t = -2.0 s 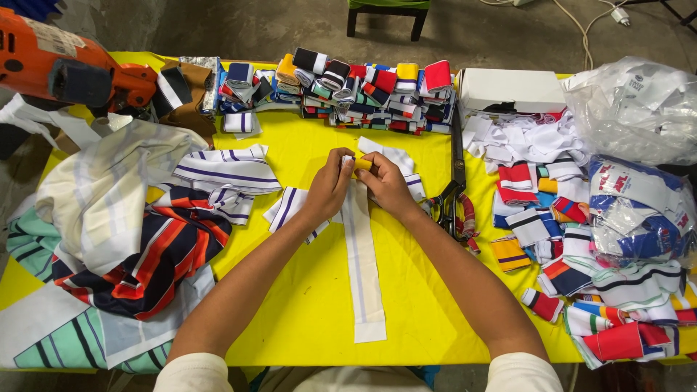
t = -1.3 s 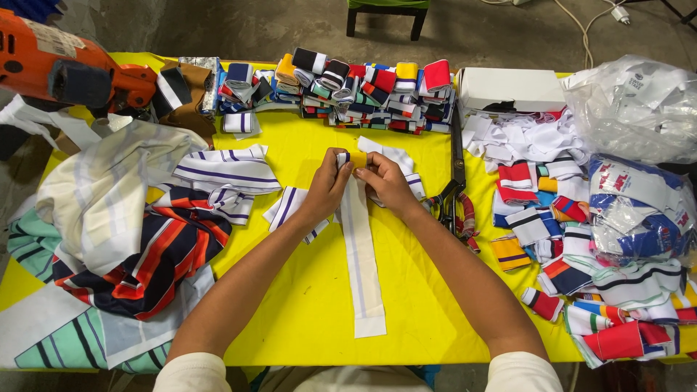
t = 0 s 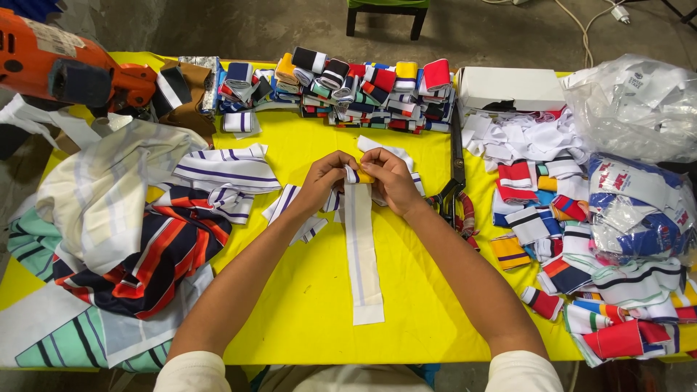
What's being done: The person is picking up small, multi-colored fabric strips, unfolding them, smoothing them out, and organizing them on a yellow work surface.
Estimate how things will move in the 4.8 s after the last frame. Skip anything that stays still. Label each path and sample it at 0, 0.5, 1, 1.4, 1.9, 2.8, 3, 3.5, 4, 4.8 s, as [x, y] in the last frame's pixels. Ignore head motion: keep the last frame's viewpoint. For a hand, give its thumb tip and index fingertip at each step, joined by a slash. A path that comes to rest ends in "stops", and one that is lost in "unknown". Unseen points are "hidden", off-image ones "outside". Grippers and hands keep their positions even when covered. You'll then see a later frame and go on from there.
yellow, white and navy fabric strip: [362, 237] [362, 233] [360, 228] [361, 226] [343, 198] [335, 180] [354, 185] stops
left hand: [345, 169]/[357, 166] [356, 163]/[359, 165] [354, 166]/[356, 162] [350, 167]/[353, 161] [323, 146]/[329, 146] [316, 144]/[319, 140] [347, 159]/[350, 154] [353, 167]/[355, 157] stops
right hand: [363, 165]/[363, 161] [360, 163]/[363, 153] [360, 164]/[359, 162] [358, 167]/[356, 162] [327, 205]/[324, 210] [366, 205]/[369, 192] [358, 170]/[354, 164] [363, 172]/[358, 167] [367, 168]/[365, 160] [362, 169]/[364, 158]

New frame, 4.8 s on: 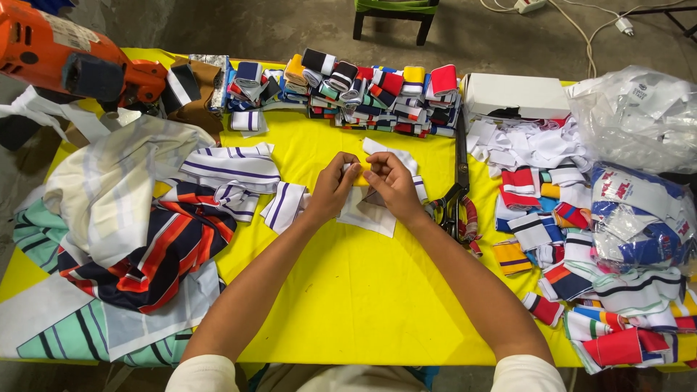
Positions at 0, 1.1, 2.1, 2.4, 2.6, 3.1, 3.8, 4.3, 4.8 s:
yellow, white and navy fabric strip: [360, 191] [360, 191] [308, 187] [340, 195] [349, 195] [356, 196] stops
left hand: [356, 166]/[361, 164] [356, 170]/[357, 163] [277, 136]/[275, 133] [314, 145]/[317, 142] [336, 154]/[338, 149] [353, 166]/[354, 157] stops
right hand: [366, 171]/[369, 160] [367, 171]/[363, 169] [331, 228]/[328, 232] [363, 249]/[358, 247] [357, 189]/[366, 174] [364, 171]/[364, 170] [358, 169]/[355, 155] [362, 170]/[356, 169] [365, 167]/[361, 167]

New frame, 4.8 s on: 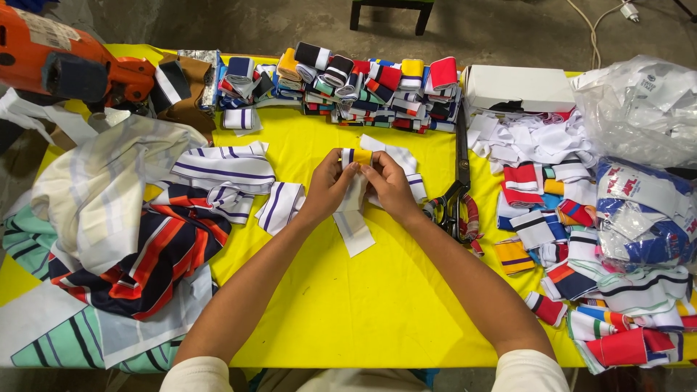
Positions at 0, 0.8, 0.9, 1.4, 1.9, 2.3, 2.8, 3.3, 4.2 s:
left hand: [354, 166]/[354, 154] [352, 165]/[354, 155] [353, 165]/[357, 156] [340, 163]/[354, 154] [351, 163]/[357, 158] [351, 168]/[353, 162] [345, 163]/[348, 158] [350, 167]/[352, 160] [345, 165]/[353, 160]
right hand: [363, 166]/[359, 166] [363, 163]/[361, 159] [362, 164]/[361, 160] [369, 162]/[363, 160] [373, 160]/[382, 142] [366, 168]/[359, 165] [363, 171]/[358, 170] [365, 172]/[362, 169] [376, 164]/[368, 161]

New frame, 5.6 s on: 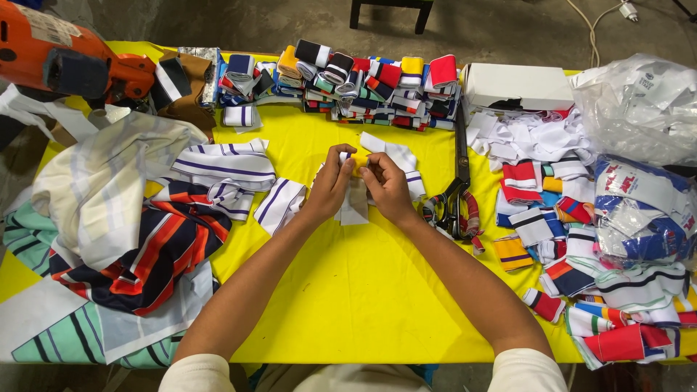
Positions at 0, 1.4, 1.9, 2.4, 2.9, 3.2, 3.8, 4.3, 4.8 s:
yellow, white and navy fabric strip: [356, 174] [355, 173] [357, 172] [329, 162] [309, 160] [333, 152] [358, 170] stops
left hand: [351, 162]/[353, 152] [351, 166]/[355, 158] [353, 170]/[357, 160] [311, 150]/[316, 145] [288, 140]/[290, 133] [326, 143]/[330, 141] [355, 169]/[356, 155] [346, 166]/[356, 159] [353, 165]/[357, 160]
right hand: [364, 168]/[361, 168] [363, 168]/[358, 166] [347, 182]/[345, 172] [335, 194]/[331, 190] [331, 209]/[333, 218] [355, 175]/[358, 155] [365, 162]/[364, 163] [372, 164]/[365, 159] [368, 166]/[373, 148]

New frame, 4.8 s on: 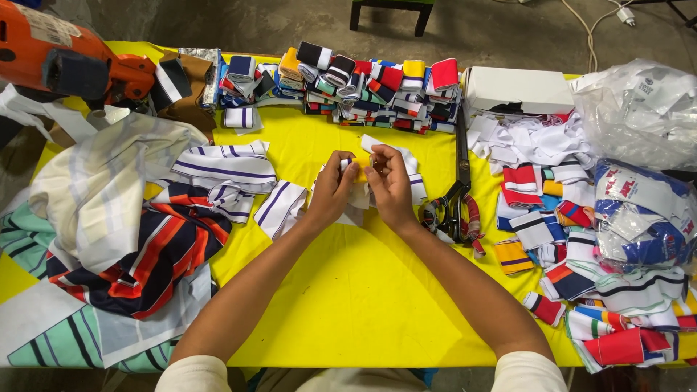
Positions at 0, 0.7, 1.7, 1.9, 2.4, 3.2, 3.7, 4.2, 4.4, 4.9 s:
right hand: [369, 169]/[374, 151] [360, 176]/[358, 172] [365, 169]/[363, 162] [364, 166]/[363, 161] [373, 162]/[368, 160] [359, 174]/[358, 170] stops

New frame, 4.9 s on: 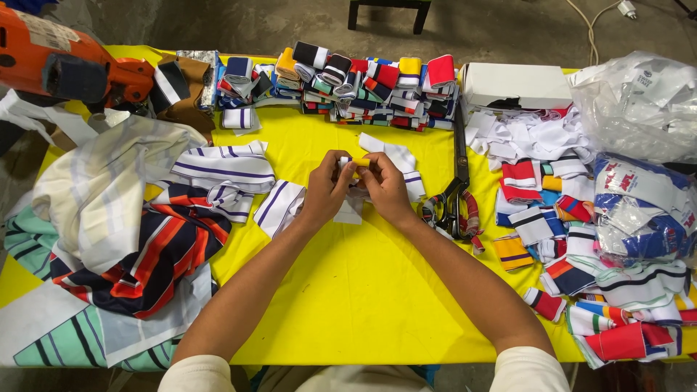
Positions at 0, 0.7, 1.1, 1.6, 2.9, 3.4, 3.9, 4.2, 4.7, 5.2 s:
yellow, white and navy fabric strip: [355, 164] [353, 173] [353, 172] [353, 172] [318, 124] [256, 120] [255, 117] stops
white fabric scrap with purple stripes: [410, 186] [410, 186] [410, 186] [410, 186] [358, 185] [384, 189] [385, 188] [385, 188] [381, 191] [371, 171]
left hand: [353, 165]/[353, 158] [352, 166]/[352, 161] [351, 166]/[351, 160] [350, 165]/[350, 160] [362, 187]/[360, 172] [364, 186]/[357, 181] [365, 183]/[359, 178] [365, 183]/[360, 178] [367, 174]/[362, 169] [354, 152]/[356, 153]
right hand: [360, 169]/[358, 165] [364, 165]/[359, 166] [361, 167]/[358, 167] [359, 168]/[356, 166] [326, 117]/[329, 113] [262, 125]/[277, 104] [265, 129]/[249, 117] [253, 129]/[237, 113] [239, 131]/[223, 119] [341, 125]/[348, 108]

